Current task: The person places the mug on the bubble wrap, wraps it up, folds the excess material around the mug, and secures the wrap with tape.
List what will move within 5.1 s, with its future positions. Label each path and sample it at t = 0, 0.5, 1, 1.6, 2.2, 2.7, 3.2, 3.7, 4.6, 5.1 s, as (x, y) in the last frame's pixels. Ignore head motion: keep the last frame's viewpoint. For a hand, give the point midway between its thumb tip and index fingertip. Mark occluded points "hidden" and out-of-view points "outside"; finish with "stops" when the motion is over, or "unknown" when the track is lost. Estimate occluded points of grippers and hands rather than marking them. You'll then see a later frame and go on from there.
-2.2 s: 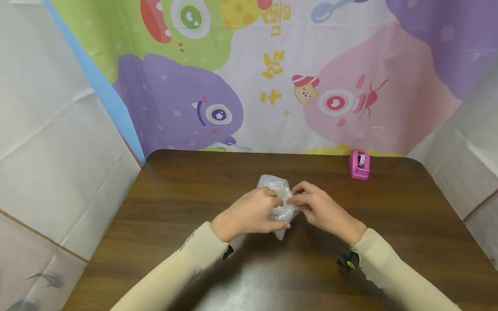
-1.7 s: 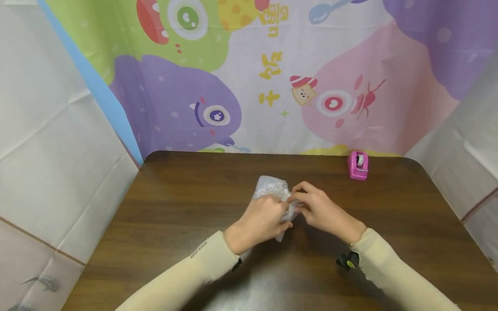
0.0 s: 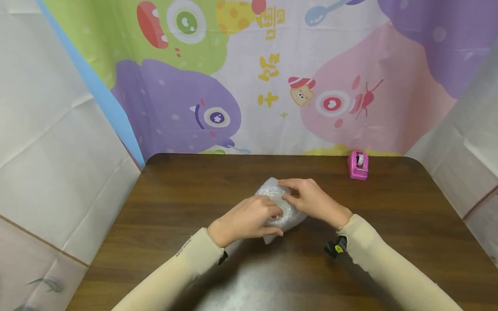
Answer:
left hand: (276, 224) (271, 222) (261, 219) (278, 218) (272, 213) (266, 212) (268, 217) stops
right hand: (276, 188) (281, 194) (285, 199) (280, 182) (283, 190) (286, 200) (283, 208) (281, 208) (283, 206) (297, 198)

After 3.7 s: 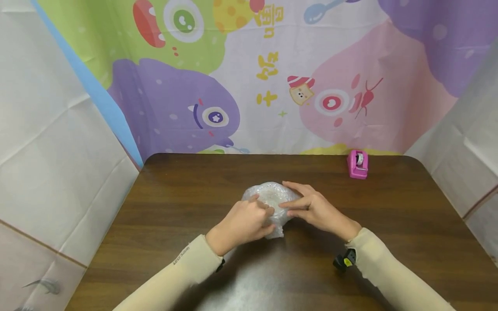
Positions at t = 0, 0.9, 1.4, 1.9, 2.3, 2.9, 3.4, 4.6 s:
right hand: (280, 208) (282, 207) (296, 198) (315, 185) (333, 173) (347, 163) (348, 156) (352, 163)

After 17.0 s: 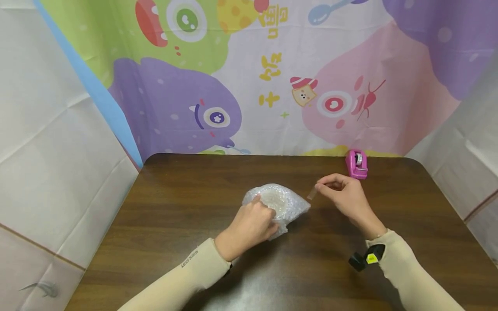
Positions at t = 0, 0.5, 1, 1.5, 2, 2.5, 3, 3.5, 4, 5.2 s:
strip of clear tape: (313, 193) (295, 206) (285, 209) (281, 213) (282, 214) (285, 210) (285, 207) stops
right hand: (311, 184) (294, 198) (283, 208) (281, 210) (281, 210) (283, 207) (282, 202) (282, 200) stops

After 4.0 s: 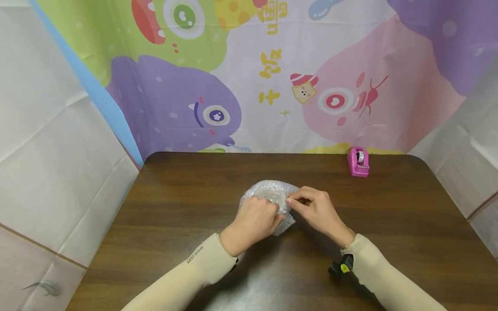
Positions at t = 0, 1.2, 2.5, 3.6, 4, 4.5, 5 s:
left hand: (275, 213) (277, 214) (277, 211) (255, 188) (256, 198) (253, 195) (243, 192)
right hand: (282, 199) (283, 195) (280, 202) (293, 179) (288, 187) (289, 198) (285, 214)

